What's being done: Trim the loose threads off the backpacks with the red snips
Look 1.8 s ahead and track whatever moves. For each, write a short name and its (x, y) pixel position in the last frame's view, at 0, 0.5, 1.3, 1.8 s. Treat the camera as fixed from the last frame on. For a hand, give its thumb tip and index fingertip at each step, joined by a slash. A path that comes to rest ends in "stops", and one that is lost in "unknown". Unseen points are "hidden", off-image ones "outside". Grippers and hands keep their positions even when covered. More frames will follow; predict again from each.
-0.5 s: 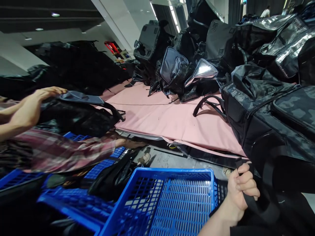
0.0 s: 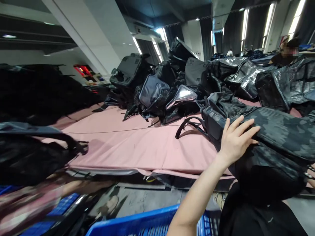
red thread snips: hidden outside (314, 162) (312, 163)
left hand: (256, 139)/(258, 132) (273, 128)/(269, 129) (273, 130)/(268, 131) (274, 132)/(269, 132)

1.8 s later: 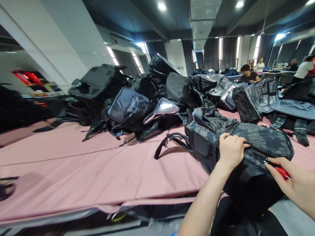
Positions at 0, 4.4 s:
red thread snips: (279, 170) (287, 231)
black camouflage backpack with foil lining: (241, 157) (269, 158)
left hand: (248, 142)/(245, 143) (265, 207)/(262, 212)
right hand: (272, 169)/(273, 163) (277, 209)/(271, 208)

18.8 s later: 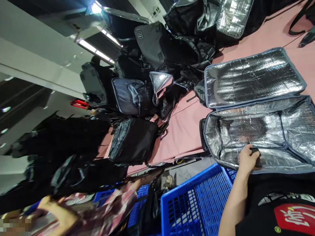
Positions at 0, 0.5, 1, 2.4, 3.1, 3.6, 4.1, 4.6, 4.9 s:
red thread snips: hidden (262, 151) (261, 153) (264, 149) (268, 165) (270, 159) (261, 151) (270, 113) (280, 135)
black camouflage backpack with foil lining: (258, 125) (261, 126) (262, 126) (262, 126) (261, 125) (261, 125) (260, 125) (256, 131) (257, 140)
left hand: (259, 152)/(252, 145) (259, 157)/(253, 148) (259, 158)/(254, 148) (259, 158)/(255, 148) (252, 147)/(252, 154) (253, 149)/(254, 154) (258, 156)/(254, 148) (257, 152)/(259, 154) (245, 128)/(250, 134)

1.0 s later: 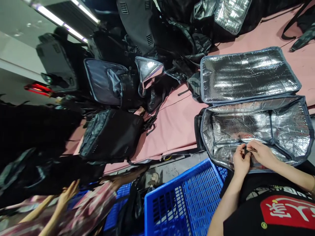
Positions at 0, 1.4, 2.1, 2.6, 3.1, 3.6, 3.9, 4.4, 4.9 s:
red thread snips: (252, 150) (255, 147) (259, 162) (260, 156) (252, 148) (264, 111) (272, 133) (290, 138) (284, 139)
black camouflage backpack with foil lining: (253, 125) (254, 124) (254, 123) (253, 123) (253, 123) (249, 129) (251, 137) (257, 148) (255, 146)
left hand: (249, 155)/(245, 145) (250, 155)/(246, 145) (244, 144)/(244, 151) (245, 147)/(246, 151) (249, 153)/(246, 146) (249, 149)/(249, 152) (241, 125)/(243, 131) (255, 129)/(263, 137) (252, 131)/(252, 135)
right hand: (251, 149)/(248, 151) (252, 149)/(250, 144) (258, 164)/(256, 165) (253, 153)/(254, 153) (247, 147)/(249, 146) (257, 92)/(254, 104) (264, 117)/(262, 128) (277, 120)/(275, 133) (275, 141)/(276, 132)

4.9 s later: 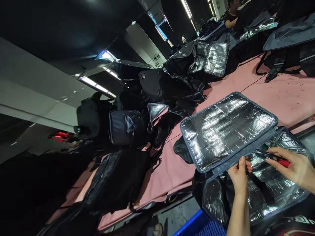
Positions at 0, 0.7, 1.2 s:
right hand: (269, 162)/(269, 153) (263, 162)/(262, 156) (268, 159)/(267, 154)

